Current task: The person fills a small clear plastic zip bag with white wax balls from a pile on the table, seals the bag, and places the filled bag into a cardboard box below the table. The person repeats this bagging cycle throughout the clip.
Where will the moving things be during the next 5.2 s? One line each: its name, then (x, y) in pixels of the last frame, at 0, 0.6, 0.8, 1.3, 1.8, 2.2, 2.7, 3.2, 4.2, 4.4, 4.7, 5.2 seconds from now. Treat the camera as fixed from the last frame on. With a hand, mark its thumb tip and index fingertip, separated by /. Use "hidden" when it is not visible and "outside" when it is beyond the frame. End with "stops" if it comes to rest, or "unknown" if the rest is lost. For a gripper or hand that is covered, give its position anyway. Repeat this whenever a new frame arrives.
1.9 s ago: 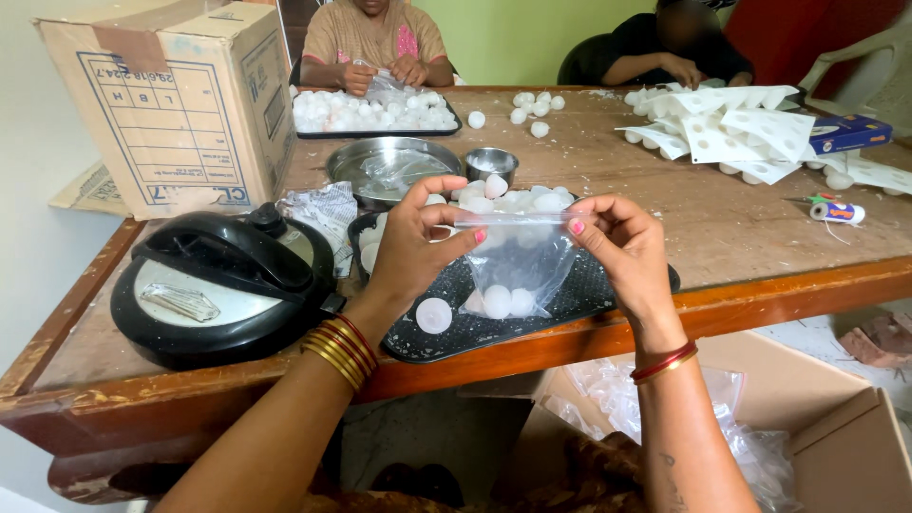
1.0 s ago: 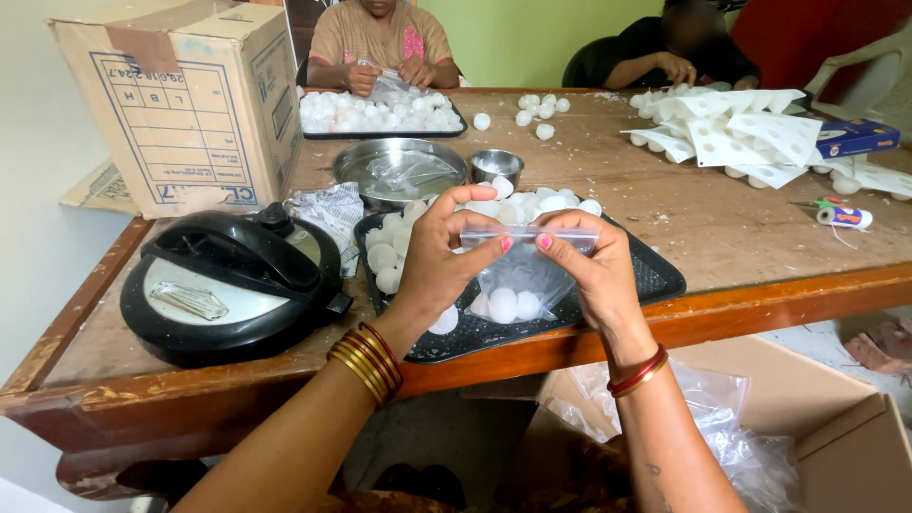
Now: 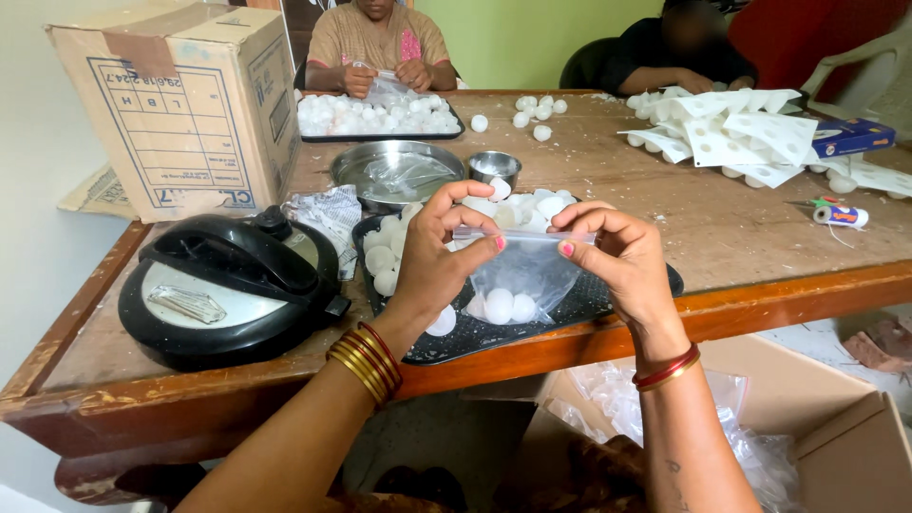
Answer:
left hand: (502, 246)/(492, 195) (491, 240)/(482, 193) (482, 236)/(472, 191) (465, 229)/(456, 184) (467, 226)/(455, 191) (467, 225)/(457, 189) (471, 227)/(458, 191) (485, 237)/(474, 193) (502, 244)/(493, 201) (502, 244)/(492, 203) (504, 247)/(493, 202) (516, 253)/(504, 203)
right hand: (565, 249)/(572, 246) (579, 239)/(582, 233) (585, 234)/(587, 228) (588, 231)/(589, 224) (589, 232)/(590, 225) (592, 231)/(591, 223) (580, 236)/(580, 229) (563, 239)/(561, 231) (546, 241)/(544, 238) (543, 242)/(541, 243) (540, 248)/(539, 243) (529, 256)/(529, 249)

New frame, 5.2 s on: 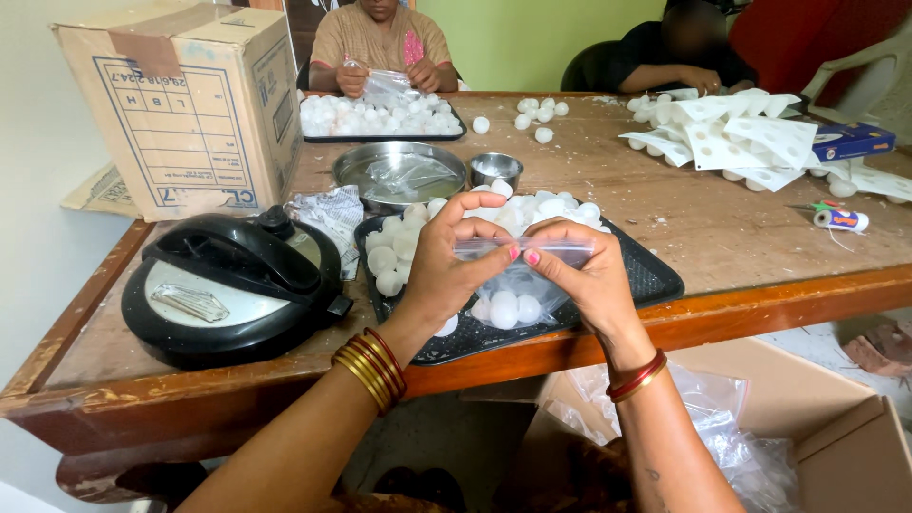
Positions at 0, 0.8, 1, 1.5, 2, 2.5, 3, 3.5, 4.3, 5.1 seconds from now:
left hand: (515, 254)/(503, 204) (511, 255)/(498, 200) (509, 254)/(494, 200) (505, 250)/(493, 202) (491, 245)/(478, 191) (488, 245)/(478, 194) (476, 249)/(474, 201) (478, 247)/(475, 200) (472, 243)/(470, 202) (466, 240)/(467, 201)
right hand: (528, 257)/(528, 250) (553, 249)/(553, 245) (563, 246)/(563, 241) (559, 243)/(561, 239) (581, 243)/(581, 236) (580, 239)/(582, 240) (590, 239)/(591, 234) (576, 241)/(577, 239) (591, 236)/(592, 234) (586, 238)/(585, 233)

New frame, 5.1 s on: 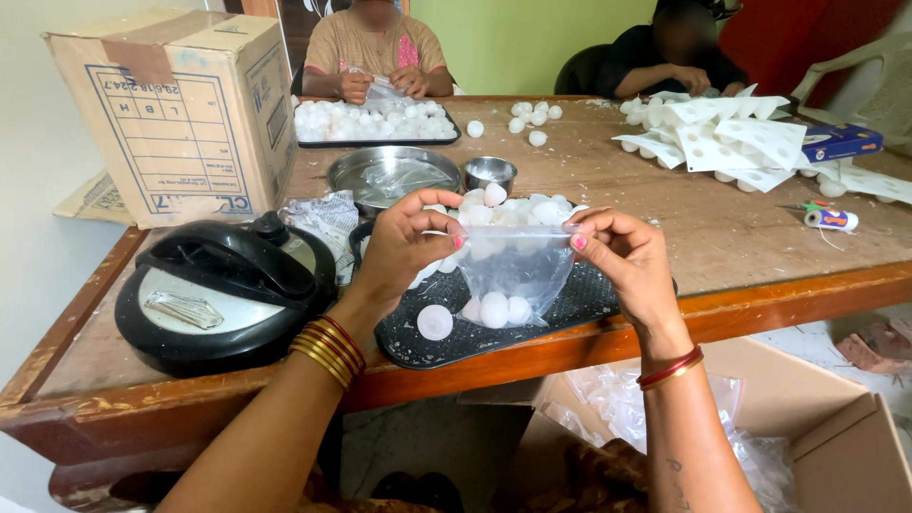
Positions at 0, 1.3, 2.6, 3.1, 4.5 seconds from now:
left hand: (460, 244)/(460, 205) (474, 245)/(470, 212) (494, 263)/(491, 223) (506, 264)/(503, 225) (489, 249)/(478, 215)
right hand: (579, 241)/(578, 236) (564, 244)/(564, 236) (546, 262)/(546, 261) (531, 265)/(532, 259) (561, 249)/(561, 248)

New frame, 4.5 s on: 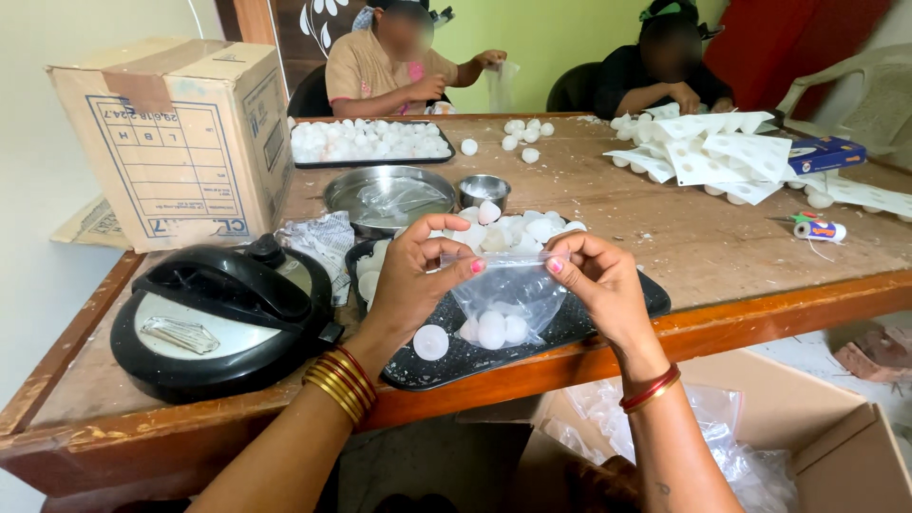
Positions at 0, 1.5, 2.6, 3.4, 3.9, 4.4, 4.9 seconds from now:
left hand: (481, 265)/(470, 231) (448, 269)/(451, 230) (447, 266)/(450, 229) stops

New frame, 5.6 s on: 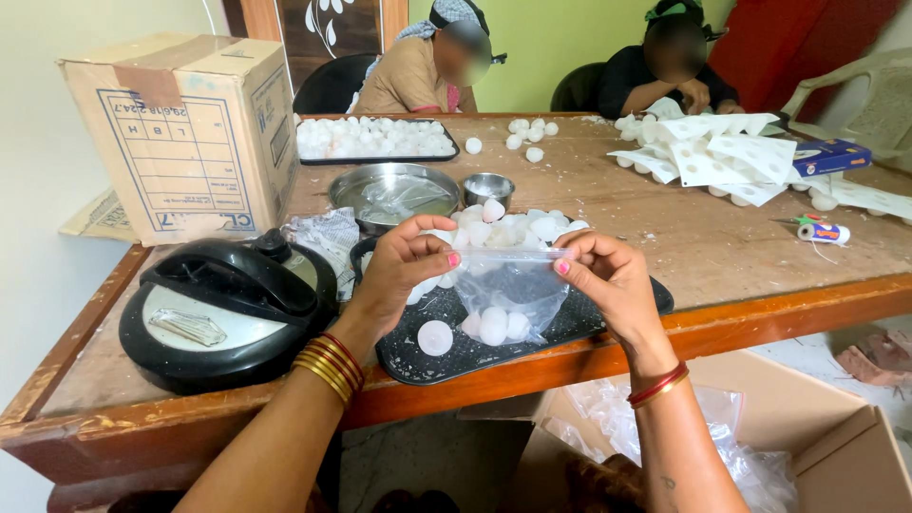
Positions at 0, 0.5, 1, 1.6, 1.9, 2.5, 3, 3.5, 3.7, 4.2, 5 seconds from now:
left hand: (454, 260)/(455, 229) (454, 260)/(456, 230) (464, 266)/(464, 233) (476, 269)/(474, 237) (473, 268)/(473, 234) (477, 269)/(475, 236) (468, 268)/(472, 236) (463, 262)/(468, 237) stops
right hand: (561, 266)/(564, 264) (559, 267)/(560, 263) (543, 272)/(541, 261) (543, 273)/(541, 265) (547, 270)/(546, 261) (546, 271)/(552, 268) (553, 264)/(551, 258) (552, 266)/(551, 260) (552, 266)/(551, 264) (551, 267)/(550, 263) (560, 265)/(562, 265)

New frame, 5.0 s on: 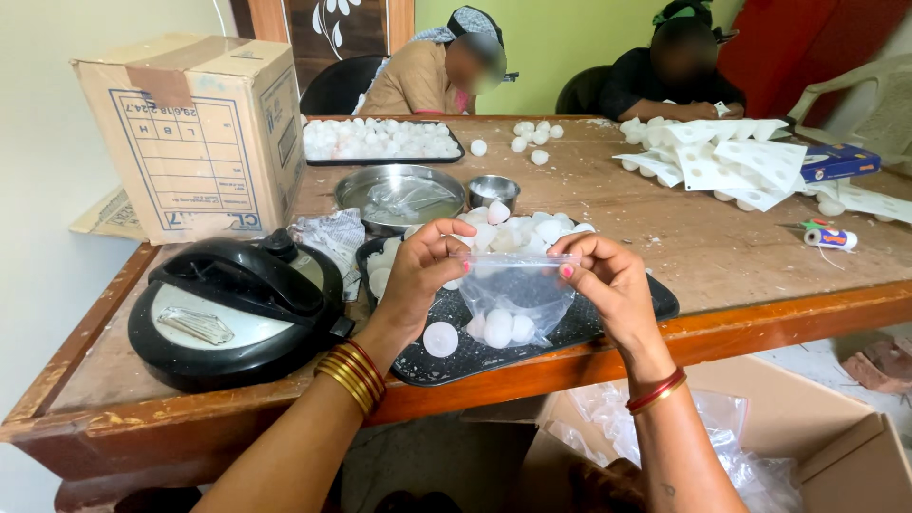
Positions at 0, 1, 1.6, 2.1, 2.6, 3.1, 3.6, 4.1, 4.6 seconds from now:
small clear zip bag of white wax balls: (514, 298) (514, 296) (572, 312) outside outside outside outside outside outside
left hand: (467, 266)/(473, 236) (471, 268)/(477, 232) (522, 273)/(522, 234) unknown
right hand: (566, 268)/(567, 268) (560, 268)/(557, 265) (629, 287)/(631, 278) outside outside outside outside outside outside

